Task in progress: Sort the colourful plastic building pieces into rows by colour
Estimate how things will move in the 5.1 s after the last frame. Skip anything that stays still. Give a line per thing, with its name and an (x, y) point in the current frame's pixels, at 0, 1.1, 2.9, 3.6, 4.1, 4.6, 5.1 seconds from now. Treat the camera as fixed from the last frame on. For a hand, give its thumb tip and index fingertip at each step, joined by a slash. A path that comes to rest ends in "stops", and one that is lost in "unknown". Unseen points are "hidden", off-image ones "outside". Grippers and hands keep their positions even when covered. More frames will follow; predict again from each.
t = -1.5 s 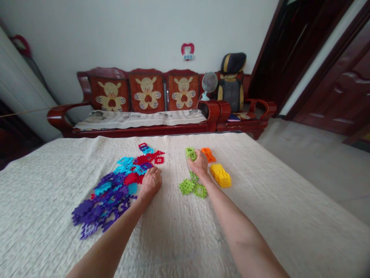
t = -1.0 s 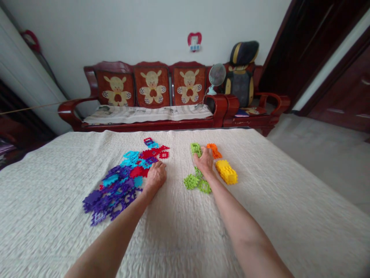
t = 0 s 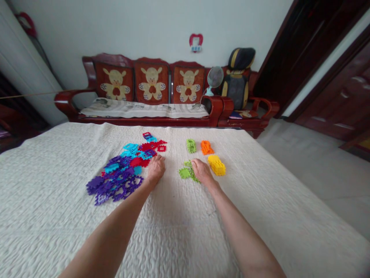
green square window piece: (190, 166) (193, 150) stops
green solid toothed piece: (185, 174) (185, 174) (185, 174) (183, 173) (182, 172) (178, 171) (183, 166)
left hand: (162, 162)/(165, 161) (162, 162)/(165, 162) (162, 163)/(164, 165) (158, 174)/(162, 171) (158, 174)/(161, 172) (158, 174)/(161, 171) (158, 169)/(161, 168)
right hand: (193, 163)/(190, 163) (190, 155)/(197, 150) (191, 171)/(188, 165) (187, 178)/(183, 174) (186, 171)/(182, 168) (176, 174)/(177, 166) (181, 169)/(183, 158)

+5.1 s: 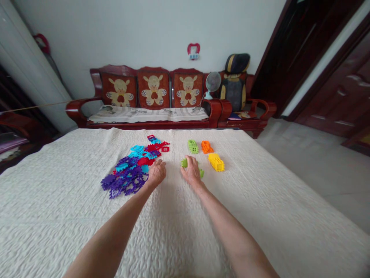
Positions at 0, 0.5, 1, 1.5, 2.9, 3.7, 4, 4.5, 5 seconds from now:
green solid toothed piece: (185, 163) (193, 148) (194, 149) (194, 149) (194, 149) hidden hidden hidden hidden
green toothed building piece: (201, 173) (201, 173) (201, 173) (194, 171) (200, 170) (196, 151) stops
right hand: (184, 166)/(185, 156) (193, 153)/(196, 146) (197, 161)/(200, 153) (191, 173)/(192, 163) (196, 170)/(203, 167) (193, 155)/(198, 148) (192, 154)/(198, 147) (194, 159)/(194, 153) (193, 165)/(188, 159)

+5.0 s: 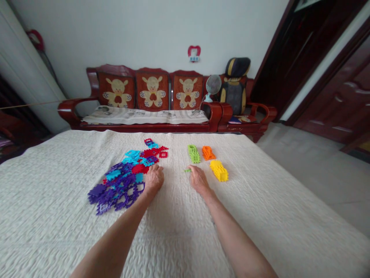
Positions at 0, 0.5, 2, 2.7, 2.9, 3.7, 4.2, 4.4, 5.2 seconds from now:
green triangular piece: (188, 170) (195, 159) stops
bunch of purple building pieces: (117, 195) (117, 195) (117, 195) (117, 195) (117, 195) (130, 188) (136, 191) (140, 190) (142, 189)
small red square piece: (105, 183) (105, 183) (105, 183) (105, 183) (105, 183) (105, 183) (105, 183) (105, 183) (114, 186)
left hand: (160, 172)/(163, 170) (160, 172)/(162, 170) (160, 172)/(162, 171) (153, 190)/(160, 186) (146, 189)/(152, 185) (138, 177)/(134, 170) (144, 184)/(144, 180) (145, 182)/(147, 182) (119, 182)/(121, 177)
right hand: (193, 174)/(188, 167) (200, 160)/(195, 159) (196, 176)/(192, 172) (194, 186)/(191, 180) stops

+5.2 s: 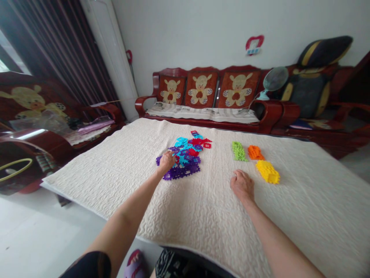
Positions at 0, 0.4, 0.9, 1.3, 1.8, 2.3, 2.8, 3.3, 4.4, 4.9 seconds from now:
small red square piece: (172, 159) (174, 160) (173, 158) (188, 148) hidden hidden hidden hidden (188, 157) (195, 154)
red solid toothed piece: (193, 153) (193, 153) (193, 153) (193, 153) (196, 150) (198, 151) (197, 150) hidden (213, 159) (213, 159)
left hand: (175, 157)/(176, 154) (178, 161)/(173, 158) (170, 157)/(170, 155) (186, 149)/(187, 147) (198, 155)/(192, 150) stops
right hand: (236, 177)/(234, 172) (236, 177)/(234, 172) (242, 176)/(240, 172) (246, 180)/(243, 176) stops

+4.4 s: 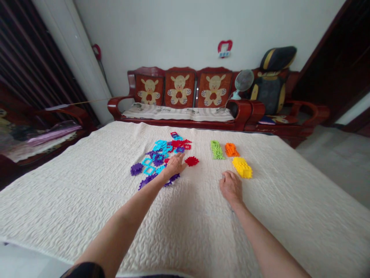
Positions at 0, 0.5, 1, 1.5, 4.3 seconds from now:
small red square piece: (167, 161) (174, 157) (192, 159) (188, 158) (188, 158)
left hand: (185, 164)/(185, 156) (174, 160)/(176, 158) (192, 163)/(194, 152) (180, 170)/(177, 165) (173, 144)/(173, 142)
right hand: (224, 178)/(222, 175) (225, 178)/(222, 174) (225, 178)/(222, 175) (225, 178)/(222, 175) (218, 170)/(217, 167)

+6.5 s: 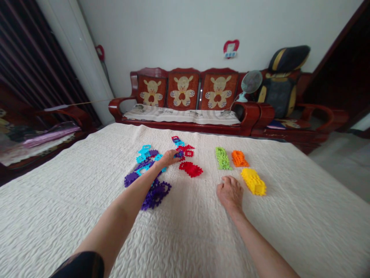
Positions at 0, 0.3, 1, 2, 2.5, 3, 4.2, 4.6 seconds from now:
small purple square piece: (180, 154) (170, 152) (166, 152) (166, 152) (166, 152) (166, 152) (166, 152) hidden
left hand: (178, 159)/(180, 154) (168, 157)/(170, 153) (179, 160)/(180, 159) (186, 148)/(186, 144) (192, 153)/(189, 151) (185, 148)/(182, 153) (177, 138)/(176, 137) (180, 139)/(177, 136)
right hand: (223, 184)/(223, 179) (223, 184)/(223, 179) (223, 184)/(223, 179) (211, 169)/(207, 166) stops

